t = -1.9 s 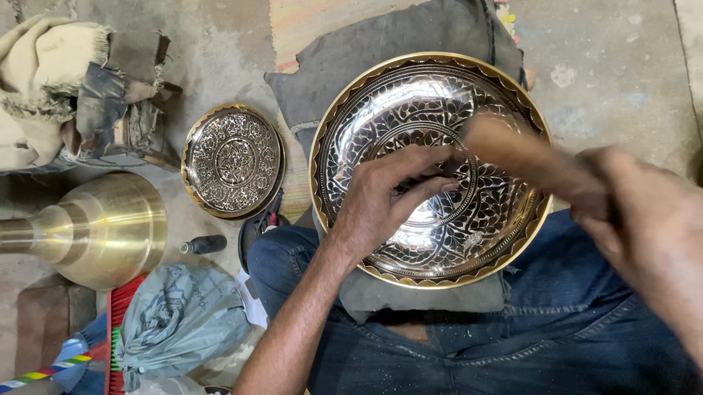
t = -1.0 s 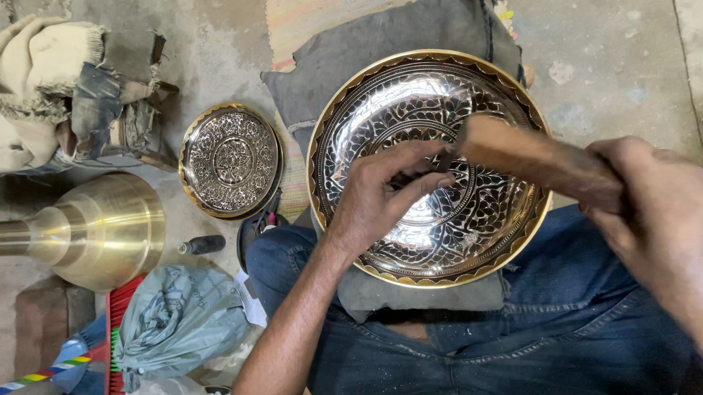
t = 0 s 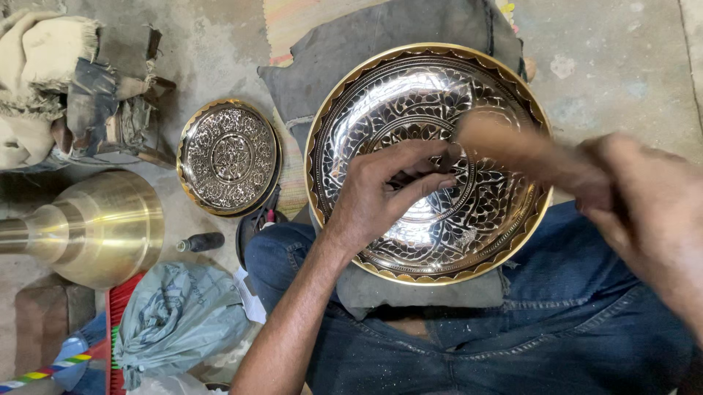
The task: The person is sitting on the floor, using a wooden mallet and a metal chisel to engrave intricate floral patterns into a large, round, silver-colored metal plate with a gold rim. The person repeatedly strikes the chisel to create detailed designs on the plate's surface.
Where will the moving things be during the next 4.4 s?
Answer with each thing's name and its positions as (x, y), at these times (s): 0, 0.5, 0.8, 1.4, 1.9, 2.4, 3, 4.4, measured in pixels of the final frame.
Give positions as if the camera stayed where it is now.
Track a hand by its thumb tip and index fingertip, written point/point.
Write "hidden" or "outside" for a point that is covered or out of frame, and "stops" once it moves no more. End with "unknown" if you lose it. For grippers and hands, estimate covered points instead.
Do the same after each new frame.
wooden mallet stick: (536, 159) (531, 163) (540, 155) (543, 179) (558, 173) (538, 188) (571, 176) (558, 178)
small metal chisel: (446, 162) (444, 165) (446, 167) (452, 182) (455, 186) (450, 186) (460, 185) (461, 190)
left hand: (447, 185)/(449, 148) (445, 186)/(445, 148) (442, 187)/(444, 151) (451, 203)/(453, 169) (454, 210)/(456, 170) (454, 207)/(456, 171) (455, 208)/(458, 171) (455, 210)/(463, 178)
right hand: (585, 204)/(589, 154) (579, 199)/(579, 148) (581, 194)/(582, 148) (570, 219)/(578, 167) (575, 210)/(597, 164) (579, 215)/(589, 174) (577, 206)/(603, 171) (557, 236)/(576, 195)

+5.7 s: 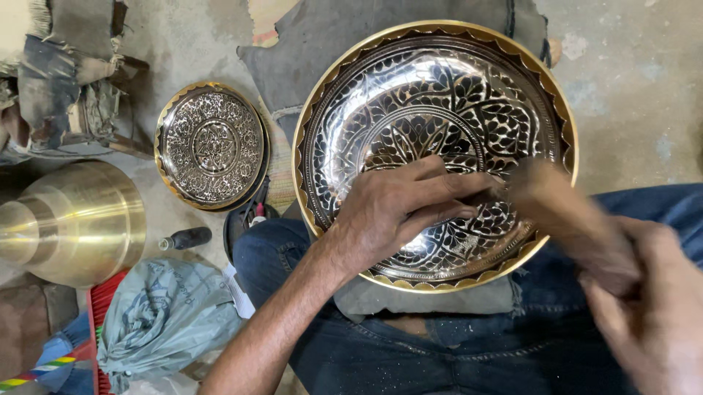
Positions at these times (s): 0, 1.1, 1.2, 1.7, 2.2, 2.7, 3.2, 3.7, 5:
wooden mallet stick: (576, 225) (670, 169) (671, 216) (583, 83) (597, 117) (573, 150) (687, 99) (686, 109) (632, 136)
small metal chisel: (483, 195) (468, 188) (459, 190) (423, 207) (476, 171) (472, 169) (480, 168) (483, 167) (486, 172)
left hand: (462, 216)/(487, 183) (462, 211)/(469, 178) (454, 213)/(457, 184) (445, 228)/(430, 195) (483, 195)/(486, 153) (479, 194)/(479, 151) (480, 194)/(486, 153) (480, 195)/(488, 155) (483, 201)/(491, 159)
right hand: (575, 263)/(607, 221) (609, 208)/(617, 228) (604, 229)/(611, 258) (567, 171)/(583, 123) (610, 178)/(641, 104) (626, 181)/(642, 141) (629, 176)/(666, 147) (620, 186)/(652, 153) (616, 198)/(646, 165)

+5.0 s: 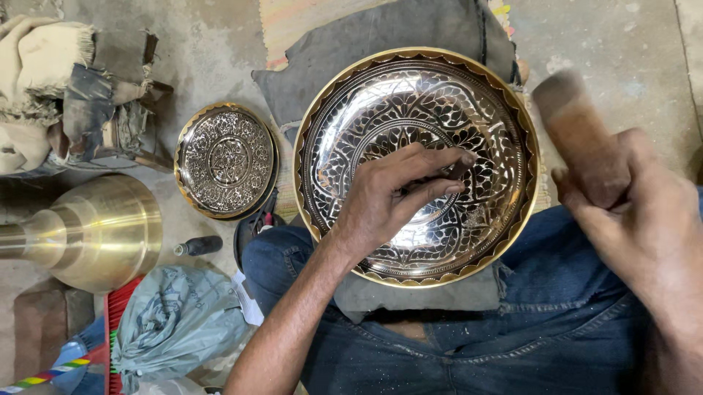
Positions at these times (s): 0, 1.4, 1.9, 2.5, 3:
wooden mallet stick: (582, 138) (549, 171) (518, 185) (530, 157) (546, 158)
small metal chisel: (457, 169) (461, 175) (444, 178) (437, 167) (439, 166)
left hand: (455, 193)/(461, 158) (446, 195)/(459, 166) (445, 199)/(456, 172) (436, 190)/(442, 157) (437, 190)/(441, 154)
right hand: (574, 193)/(595, 162) (561, 186)/(588, 165) (566, 211)/(578, 182) (571, 198)/(566, 139) (565, 196)/(582, 156)

